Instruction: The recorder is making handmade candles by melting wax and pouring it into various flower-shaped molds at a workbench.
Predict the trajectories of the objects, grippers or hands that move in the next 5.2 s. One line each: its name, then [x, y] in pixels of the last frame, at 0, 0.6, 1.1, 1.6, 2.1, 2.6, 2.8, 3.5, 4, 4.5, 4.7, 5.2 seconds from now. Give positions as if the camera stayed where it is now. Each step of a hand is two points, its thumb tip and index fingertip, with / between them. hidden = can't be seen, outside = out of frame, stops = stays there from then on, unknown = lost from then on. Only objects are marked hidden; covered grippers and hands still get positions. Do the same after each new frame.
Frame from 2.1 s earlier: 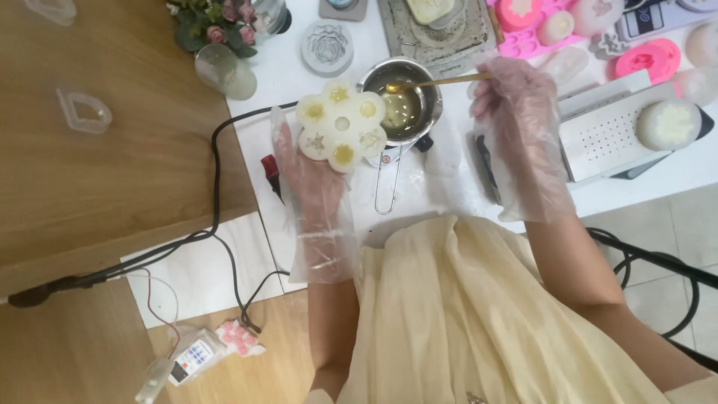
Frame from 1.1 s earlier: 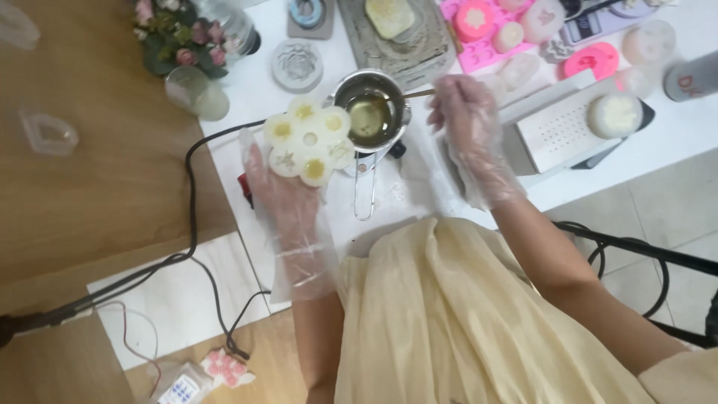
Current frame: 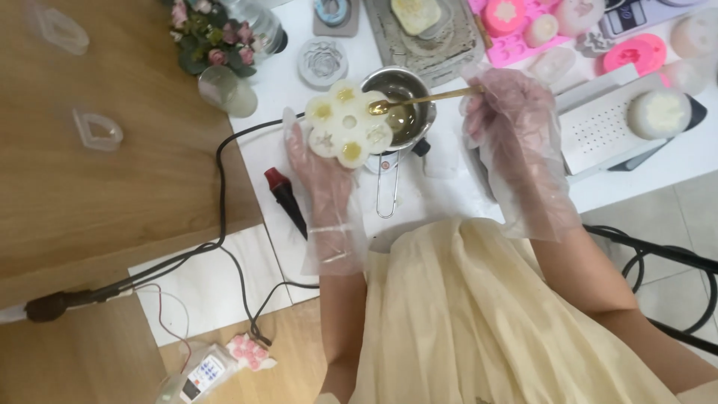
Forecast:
white flower-shaped silicone mold: [349, 122] [331, 120] [304, 136] [311, 128] [327, 118] [317, 124] [310, 131] [313, 129] [314, 130] [306, 140] stops
long gold spoon: [424, 99] [425, 85] [395, 114] [410, 94] [397, 114] [418, 87] [412, 96] [409, 89] [385, 121] [405, 99] [407, 96] [388, 121]
left hand: [293, 128]/[295, 107] [273, 132]/[290, 107] [258, 162]/[264, 141] [255, 148]/[275, 123] [266, 132]/[293, 105] [270, 143]/[274, 123] [255, 149]/[278, 124] [252, 148]/[274, 123] [256, 146]/[277, 121] [251, 155]/[276, 131] [252, 162]/[259, 142] [252, 162]/[258, 142]
right hand: [492, 76]/[476, 84] [482, 74]/[469, 78] [434, 90]/[428, 99] [461, 75]/[451, 81] [457, 91]/[445, 98] [468, 65]/[458, 75] [449, 77]/[441, 85] [461, 66]/[453, 75] [438, 97]/[431, 105] [442, 84]/[432, 93] [428, 90]/[418, 97] [424, 100]/[418, 112]

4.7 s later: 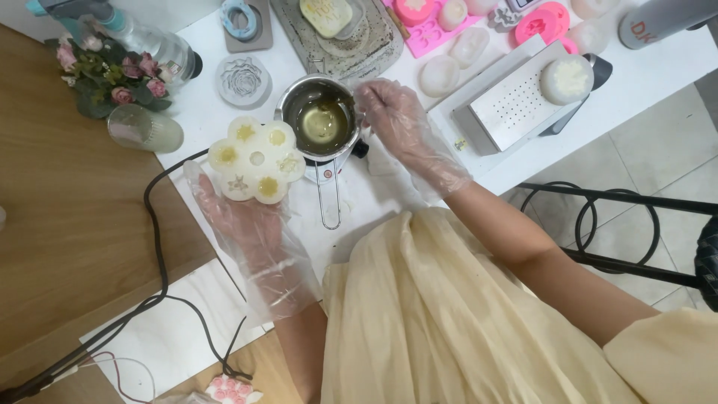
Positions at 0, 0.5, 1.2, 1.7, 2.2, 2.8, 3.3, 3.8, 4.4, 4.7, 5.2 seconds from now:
white flower-shaped silicone mold: [257, 158] [257, 159] [266, 138] [259, 142] [251, 146] [256, 144] [259, 145] [253, 148] [255, 142] stops
long gold spoon: [346, 99] [333, 126] [324, 121] [346, 81] [331, 117] [325, 113] [337, 89] [341, 109] [337, 95] [319, 121] [341, 85]
left hand: [196, 191]/[205, 168] [196, 192]/[203, 168] [205, 161]/[222, 129] [200, 168]/[222, 137] [193, 182]/[207, 153] [198, 170]/[223, 138] [201, 170]/[230, 137] [195, 178]/[218, 147] [198, 170]/[222, 139] [200, 165]/[228, 133] [200, 170]/[226, 139]
right hand: [365, 89]/[357, 97] [364, 99]/[362, 112] [376, 89]/[367, 99] [397, 57]/[388, 66] [366, 87]/[360, 97] [375, 78]/[368, 91] [392, 63]/[382, 73] [373, 80]/[368, 88] [388, 63]/[380, 74] [369, 86]/[361, 98] [393, 61]/[385, 69]

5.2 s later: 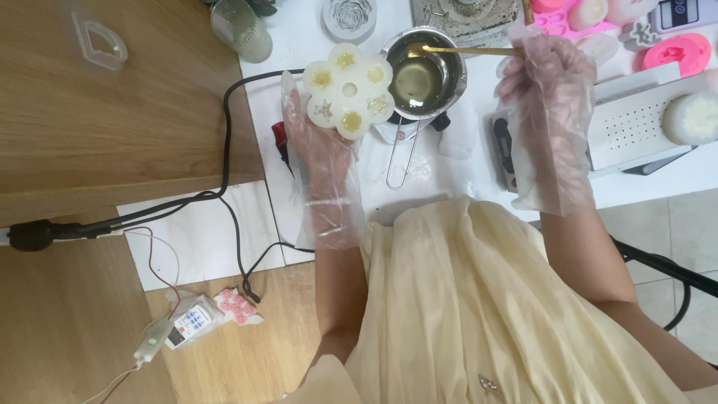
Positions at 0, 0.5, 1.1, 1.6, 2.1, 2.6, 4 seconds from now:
long gold spoon: [464, 50] [435, 84] [444, 65] [428, 90] [442, 65] [420, 91] [431, 84]
left hand: [289, 95]/[319, 74] [288, 97]/[305, 74] [284, 97]/[315, 75] [290, 93]/[320, 70] [280, 104]/[309, 81] [281, 115]/[290, 92] [291, 88]/[311, 63]
right hand: [532, 39]/[517, 46] [482, 64]/[472, 72] [517, 43]/[500, 53] [490, 79]/[478, 85] [488, 49]/[477, 59] [457, 69]/[450, 79] [499, 63]/[485, 71]

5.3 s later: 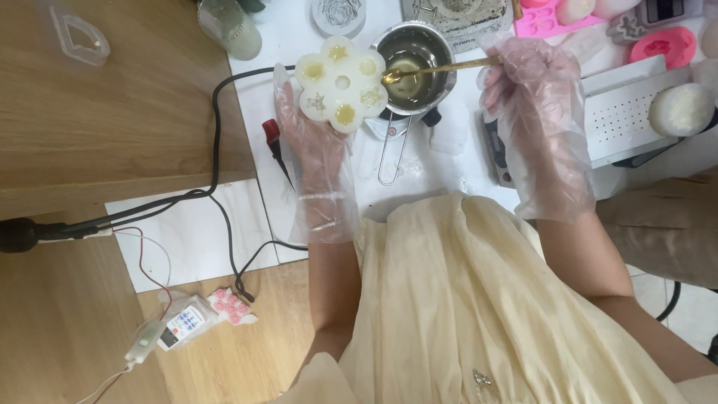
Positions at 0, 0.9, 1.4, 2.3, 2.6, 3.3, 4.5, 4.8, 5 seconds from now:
white flower-shaped silicone mold: [342, 83] [329, 98] [328, 98] [336, 95] [341, 89] [339, 92] [358, 99] [353, 102] [352, 103]
long gold spoon: [441, 68] [421, 83] [430, 73] [428, 85] [443, 75] [429, 86] [451, 80] [437, 81] [434, 91]
left hand: [282, 89]/[312, 67] [265, 109]/[280, 84] [269, 112]/[278, 90] [278, 98]/[305, 75] [284, 95]/[296, 70] [281, 101]/[310, 80] [300, 97]/[330, 75] [297, 105]/[327, 85] [294, 112]/[324, 92]
right hand: [511, 44]/[495, 55] [459, 65]/[449, 78] [483, 58]/[472, 67] [497, 76]/[479, 79] [499, 62]/[485, 69] [476, 76]/[464, 81] [504, 73]/[493, 84] [476, 73]/[462, 80] [465, 76]/[455, 85]

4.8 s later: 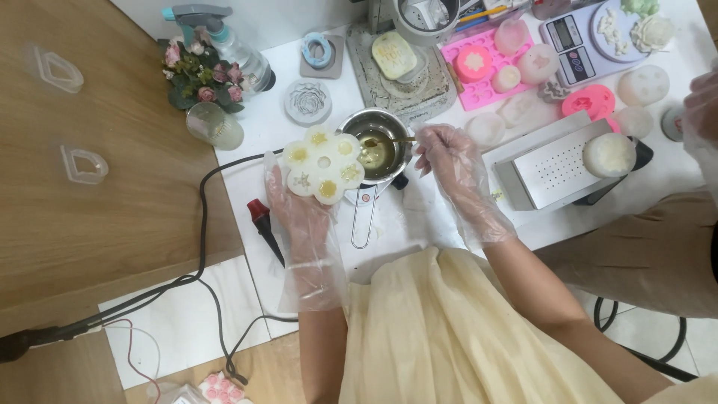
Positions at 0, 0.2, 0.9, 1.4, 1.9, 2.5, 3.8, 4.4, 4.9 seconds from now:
white flower-shaped silicone mold: [323, 163] [322, 163] [318, 160] [323, 143] [318, 146] [309, 158] [315, 146] [315, 149] [311, 158]
long gold spoon: [393, 140] [393, 148] [395, 132] [396, 130] [407, 121] [379, 147] [375, 150] [407, 115] [376, 143]
left hand: [270, 170]/[298, 150] [268, 177]/[296, 155] [267, 169]/[295, 148] [268, 150]/[285, 124] [266, 155]/[276, 131] [253, 176]/[268, 153] [262, 159]/[282, 136] [265, 158]/[287, 135] [257, 172]/[269, 150]
right hand: [424, 131]/[415, 138] [417, 133]/[410, 141] [440, 122]/[430, 127] [450, 114]/[439, 122] [458, 122]/[449, 125] [410, 129]/[404, 139] [422, 133]/[415, 143] [457, 115]/[447, 119] [412, 128]/[405, 136]

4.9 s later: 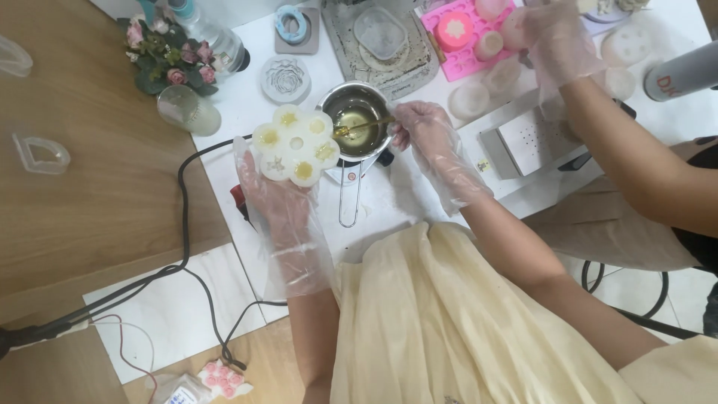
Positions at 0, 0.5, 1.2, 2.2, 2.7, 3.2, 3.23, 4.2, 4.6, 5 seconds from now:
white flower-shaped silicone mold: [296, 144] [294, 138] [305, 121] [298, 132] [293, 134] [302, 125] [302, 125] [291, 135] [290, 136] [299, 130]
long gold spoon: [365, 125] [381, 107] [371, 116] [376, 117] [379, 110] [371, 111] [369, 115] [364, 117] [377, 103] [383, 104]
left hand: [240, 161]/[252, 137] [240, 150]/[269, 124] [250, 131]/[254, 106] [245, 146]/[268, 122] [240, 147]/[266, 122] [248, 136]/[267, 112] [248, 136]/[267, 112] [236, 151]/[260, 125] [233, 151]/[245, 125] [244, 140]/[255, 114]
right hand: [401, 107]/[394, 116] [427, 97]/[415, 101] [427, 99]/[419, 109] [408, 101]/[403, 109] [424, 96]/[413, 102] [429, 93]/[421, 101] [426, 96]/[419, 104] [401, 97]/[396, 106] [423, 89]/[414, 96] [438, 85]/[427, 93]

